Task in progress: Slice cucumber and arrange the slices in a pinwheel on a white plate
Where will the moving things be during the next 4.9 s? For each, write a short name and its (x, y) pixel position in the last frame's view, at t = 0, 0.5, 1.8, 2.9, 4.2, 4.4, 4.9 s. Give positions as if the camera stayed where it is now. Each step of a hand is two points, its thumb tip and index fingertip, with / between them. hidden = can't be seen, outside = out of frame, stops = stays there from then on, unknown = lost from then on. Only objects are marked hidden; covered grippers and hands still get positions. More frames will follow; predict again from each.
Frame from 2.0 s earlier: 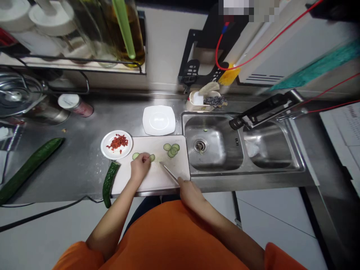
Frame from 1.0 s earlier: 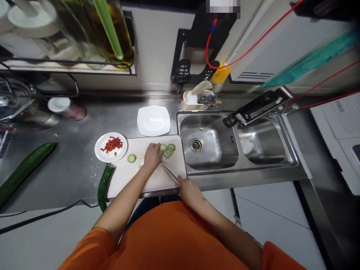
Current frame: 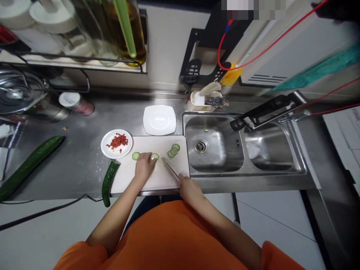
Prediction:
kitchen knife with black handle: (173, 173) (167, 168) (171, 175) (174, 176) (175, 174) stops
cucumber slice: (155, 157) (156, 157) (156, 157) (136, 156) stops
cucumber slice: (171, 154) (171, 154) (171, 154) (171, 154) (156, 158) stops
left hand: (153, 158)/(153, 155) (153, 161)/(154, 155) (153, 160)/(153, 156) (164, 153)/(164, 147) (157, 158)/(155, 154) stops
right hand: (186, 185)/(180, 182) (178, 179)/(172, 175) (186, 190)/(179, 187) (190, 190)/(183, 187) (188, 186)/(183, 183) stops

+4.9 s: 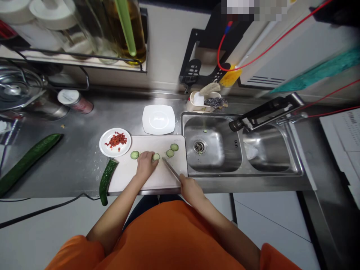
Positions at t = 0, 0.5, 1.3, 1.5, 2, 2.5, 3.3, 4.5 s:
kitchen knife with black handle: (173, 172) (169, 171) (165, 168) (165, 169) (171, 175) (170, 174) (173, 178) (164, 166)
cucumber slice: (156, 157) (155, 157) (155, 156) (155, 156) (155, 158) (135, 155) stops
cucumber slice: (170, 153) (170, 153) (170, 153) (170, 153) (170, 153) (170, 153) (172, 153) (154, 155)
left hand: (156, 159)/(155, 154) (154, 161)/(152, 156) (154, 160)/(152, 156) (153, 160)/(152, 156) (152, 158)/(150, 158) (133, 156)/(130, 155) (168, 154)/(168, 153) (152, 157)/(153, 153)
right hand: (186, 184)/(181, 182) (179, 181)/(174, 177) (176, 179)/(170, 176) (175, 180)/(169, 176) (185, 190)/(178, 187) (184, 188)/(178, 185) (186, 190)/(179, 186) (173, 178)/(167, 169)

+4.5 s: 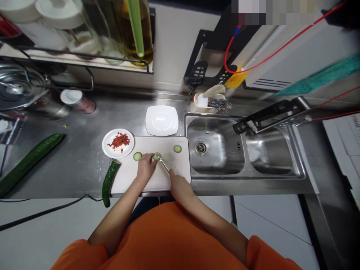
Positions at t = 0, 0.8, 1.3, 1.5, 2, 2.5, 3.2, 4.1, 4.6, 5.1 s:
kitchen knife with black handle: (167, 168) (170, 173) (174, 174) (175, 174) (175, 175) (175, 173) (174, 172) (167, 166) (166, 167) (171, 174)
cucumber slice: (157, 157) (157, 156) (140, 156) stops
cucumber slice: (178, 149) (178, 149) (178, 149) (178, 149) (178, 149) (177, 149) (157, 154) stops
left hand: (155, 159)/(155, 155) (156, 159)/(155, 156) (137, 157)/(136, 156) (133, 157)/(133, 157) (172, 150)/(174, 144) (175, 149)/(175, 148) (157, 156)/(154, 151) (156, 158)/(155, 153) (155, 158)/(155, 153) (156, 156)/(155, 156)
right hand: (176, 181)/(170, 171) (181, 189)/(174, 179) (188, 192)/(180, 181) (189, 191)/(181, 181) (188, 190)/(180, 181) (188, 189)/(180, 180) (187, 187)/(179, 179) (177, 178)/(170, 170) (175, 178)/(169, 169) (185, 190)/(177, 182)

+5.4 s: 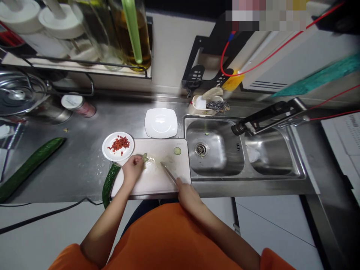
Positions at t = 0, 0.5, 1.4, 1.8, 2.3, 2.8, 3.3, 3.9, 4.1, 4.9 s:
kitchen knife with black handle: (171, 175) (173, 176) (174, 176) (174, 173) (173, 171) (168, 169) (167, 168) (172, 176) stops
cucumber slice: (177, 151) (177, 151) (172, 153) (158, 157) (157, 157) (157, 157) (157, 157) (158, 156) (158, 157) (138, 158)
left hand: (143, 158)/(141, 159) (144, 156)/(144, 153) (170, 151)/(171, 152) (158, 153)/(162, 152) (155, 160)/(155, 156) (154, 161)/(156, 155) (155, 160)/(155, 155) (155, 159)/(156, 154) (155, 158)/(157, 157) (138, 160)/(138, 154)
right hand: (186, 192)/(177, 183) (187, 192)/(179, 183) (187, 191)/(179, 183) (187, 189)/(180, 182) (184, 184)/(178, 178) (177, 180)/(171, 173) (175, 179)/(170, 171) (185, 192)/(178, 185) stops

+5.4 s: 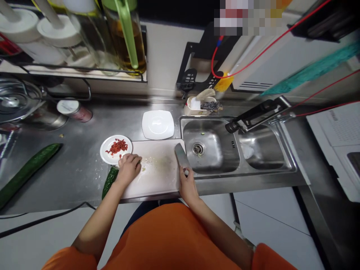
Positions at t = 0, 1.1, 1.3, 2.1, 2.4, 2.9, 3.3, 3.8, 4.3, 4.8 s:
kitchen knife with black handle: (183, 162) (182, 158) (182, 172) stops
white square plate: (158, 124) (158, 124) (158, 124) (161, 146) (161, 155) stops
cucumber slice: hidden hidden hidden hidden (136, 161) (136, 161) (136, 161) (138, 159) (160, 156) (162, 156)
left hand: (139, 163)/(142, 159) (143, 157)/(143, 151) (143, 142)/(141, 137) (147, 158)/(145, 157) (147, 167)/(145, 166) (147, 168)/(145, 166) (130, 164)/(130, 162) (139, 162)/(139, 161) (160, 156)/(159, 157) (162, 154)/(160, 152)
right hand: (185, 182)/(181, 166) (180, 171)/(180, 161) (179, 150)/(180, 145) (179, 155)/(178, 154) (178, 164)/(178, 163) (178, 165)/(178, 163) (179, 166)/(179, 164) (175, 163)/(174, 157) (164, 158)/(161, 159) (167, 158)/(163, 158)

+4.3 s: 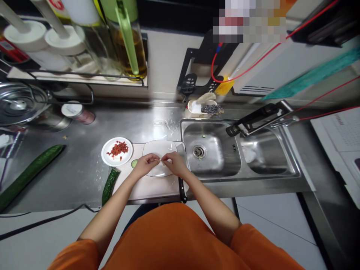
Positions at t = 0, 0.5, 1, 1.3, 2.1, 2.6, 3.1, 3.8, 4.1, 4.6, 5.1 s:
cucumber slice: (134, 164) (134, 164) (134, 164) (134, 164) (134, 164) (134, 164) (135, 163) (137, 163) (137, 163) (137, 162) (155, 160)
cucumber slice: (160, 159) (162, 158) (160, 149) stops
left hand: (160, 159)/(159, 160) (162, 157)/(160, 155) (157, 149)/(159, 147) (156, 146)/(158, 145) (158, 147)/(161, 145) (158, 146)/(161, 144) (150, 145)/(152, 142) (134, 165)/(134, 161) (133, 165)/(133, 162) (137, 163)/(135, 163) (155, 157)/(155, 158)
right hand: (164, 161)/(161, 161) (166, 161)/(163, 161) (165, 152)/(163, 153) (164, 149)/(163, 150) (163, 159)/(161, 152) (162, 159)/(160, 152) (164, 160)/(162, 153) (165, 172)/(162, 167) (165, 172)/(162, 167) (162, 170)/(159, 165) (158, 159)/(157, 160)

